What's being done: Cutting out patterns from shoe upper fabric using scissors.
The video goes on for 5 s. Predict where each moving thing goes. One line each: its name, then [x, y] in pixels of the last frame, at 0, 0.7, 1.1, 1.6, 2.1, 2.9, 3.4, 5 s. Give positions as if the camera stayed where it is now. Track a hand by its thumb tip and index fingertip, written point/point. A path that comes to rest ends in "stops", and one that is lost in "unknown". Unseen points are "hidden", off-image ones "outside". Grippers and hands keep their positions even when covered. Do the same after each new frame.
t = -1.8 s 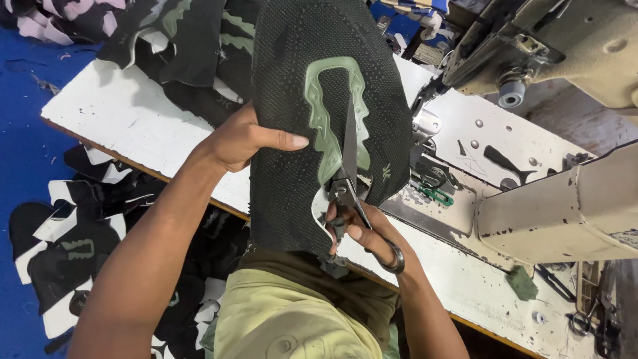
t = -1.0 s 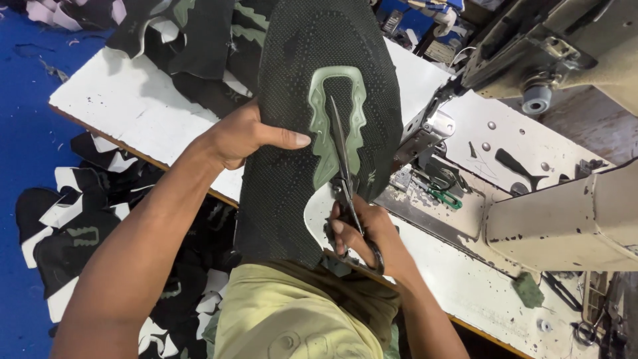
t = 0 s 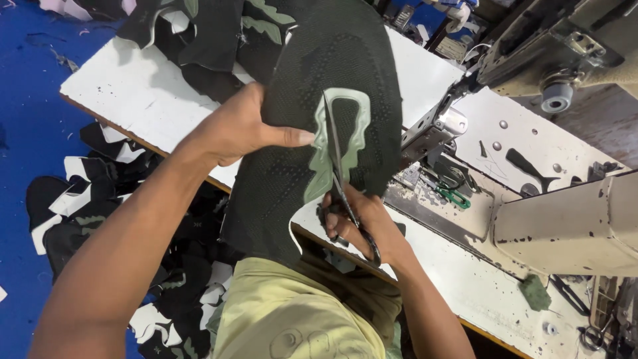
large metal scissors with black handles: [339, 184] [344, 176] [348, 182] [346, 176] [340, 175] [344, 175] [340, 165] hidden
left hand: [308, 145]/[310, 119] [311, 137]/[311, 127] [310, 145]/[317, 124] [311, 147]/[319, 126] [314, 136]/[315, 115] [318, 139]/[320, 121] [317, 149]/[317, 133] unknown
right hand: [333, 218]/[328, 205] [328, 211]/[326, 208] [336, 225]/[336, 214] [335, 210]/[331, 209] [327, 212]/[323, 206] [335, 215]/[330, 211] [322, 201]/[324, 179] outside

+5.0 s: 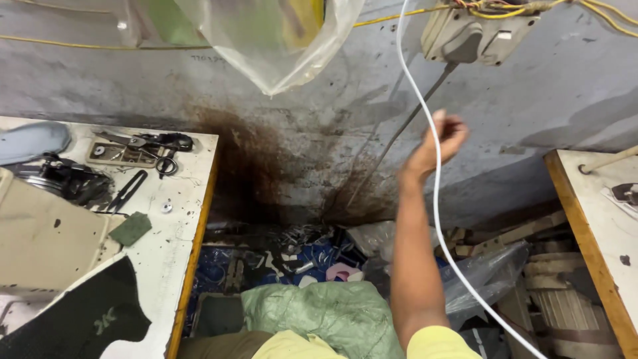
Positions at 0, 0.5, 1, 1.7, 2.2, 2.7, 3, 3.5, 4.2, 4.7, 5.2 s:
right hand: [439, 115]/[445, 118] [502, 40]/[507, 45] [223, 247]/[224, 240] outside outside outside outside outside outside outside outside

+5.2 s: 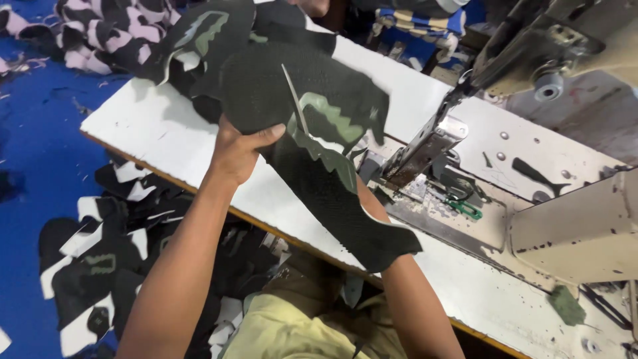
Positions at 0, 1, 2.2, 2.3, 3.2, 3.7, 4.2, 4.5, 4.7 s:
black knit shoe upper with green trim: [314, 140] [342, 163] [325, 160] [323, 159] [321, 161] [319, 161] [316, 160] stops
large metal scissors with black handles: [304, 125] [342, 170] [321, 161] [319, 159] [315, 164] [313, 163] [312, 161] stops
left hand: [278, 127]/[269, 98] [308, 143]/[311, 116] [300, 161]/[305, 136] [298, 160]/[305, 135] [296, 160]/[300, 141] [295, 159]/[299, 141] stops
right hand: [337, 280]/[335, 269] [335, 253]/[331, 251] [312, 187]/[312, 176] [310, 187]/[309, 177] [310, 215]/[323, 182] [307, 217]/[322, 181] [309, 210]/[321, 179] [301, 203]/[311, 177] [306, 209]/[317, 179]

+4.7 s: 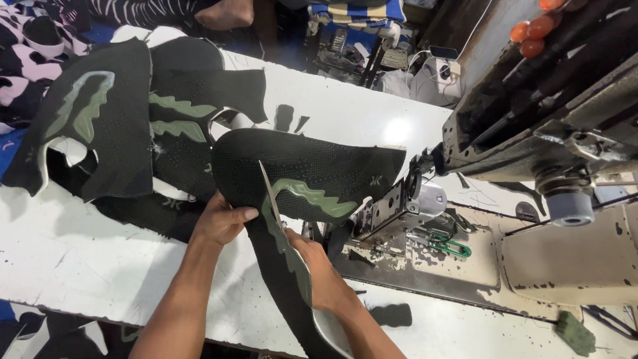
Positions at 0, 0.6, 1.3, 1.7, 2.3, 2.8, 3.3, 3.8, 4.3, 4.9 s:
black knit shoe upper with green trim: [281, 204] [281, 203] [284, 204] [282, 204] [289, 206] [294, 206] [292, 207] [302, 211] [299, 204] [299, 193]
large metal scissors with black handles: [276, 212] [277, 212] [279, 212] [277, 212] [285, 215] [288, 212] [287, 216] [306, 189] [304, 181] [283, 170]
left hand: [253, 213]/[253, 184] [254, 212]/[252, 193] [256, 214]/[255, 187] [255, 213]/[255, 189] [258, 217]/[259, 190] [262, 217]/[263, 193] [259, 216]/[260, 184] [265, 206]/[266, 174] [265, 198]/[266, 177] [259, 186]/[262, 160]
right hand: [287, 277]/[292, 234] [291, 282]/[293, 235] [290, 279]/[297, 236] [290, 274]/[295, 235] [280, 259]/[278, 237] [286, 255]/[280, 234] [289, 258]/[284, 243] [308, 282]/[304, 269] [323, 277]/[320, 261] [293, 256]/[296, 237]

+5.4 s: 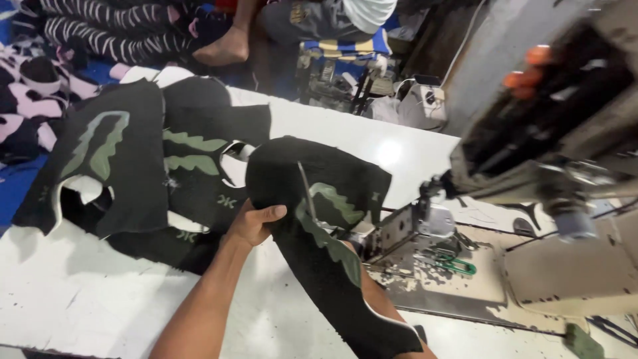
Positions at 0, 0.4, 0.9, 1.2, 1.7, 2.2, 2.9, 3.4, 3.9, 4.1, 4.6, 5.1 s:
black knit shoe upper with green trim: [321, 219] [319, 216] [314, 208] [309, 217] [322, 208] [326, 209] [311, 198] [286, 199] [281, 190] [282, 184] [287, 184] [285, 190]
large metal scissors with black handles: [312, 207] [319, 196] [325, 184] [279, 196] [306, 184] [306, 188] [301, 192] [275, 188] [264, 194] [263, 188] [281, 193] [277, 192]
left hand: [281, 208]/[287, 190] [288, 204]/[289, 180] [279, 196]/[282, 188] [279, 198]/[279, 180] [280, 194]/[278, 179] [267, 197]/[267, 169] [213, 198]/[237, 175] [227, 199]/[225, 171] [225, 197]/[225, 174] [229, 193]/[228, 163] [239, 194]/[243, 176] [246, 191]/[247, 174]

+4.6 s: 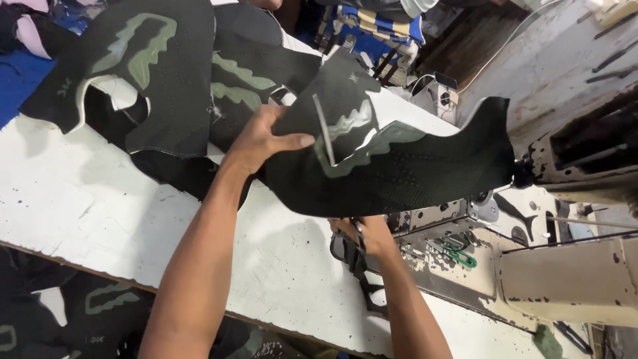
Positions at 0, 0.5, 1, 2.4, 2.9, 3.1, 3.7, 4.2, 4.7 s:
black knit shoe upper with green trim: [359, 152] [361, 157] [360, 153] [334, 118] [337, 145] [345, 142] [335, 140] [332, 146] [343, 159]
large metal scissors with black handles: [331, 158] [335, 156] [330, 154] [335, 119] [338, 153] [346, 153] [338, 152] [336, 159] [341, 174]
left hand: [308, 144]/[312, 128] [320, 145]/[323, 128] [318, 143]/[319, 126] [314, 113]/[315, 108] [331, 143]/[329, 126] [337, 142]/[334, 129] [323, 137]/[319, 127] [325, 139]/[320, 122] [324, 145]/[328, 133]
right hand: [337, 220]/[336, 222] [317, 214]/[315, 220] [315, 215]/[314, 219] [328, 191]/[320, 193] [340, 218]/[338, 216] [325, 224]/[321, 229] [329, 232]/[329, 232] [341, 233]/[342, 231] [351, 235]/[346, 228]

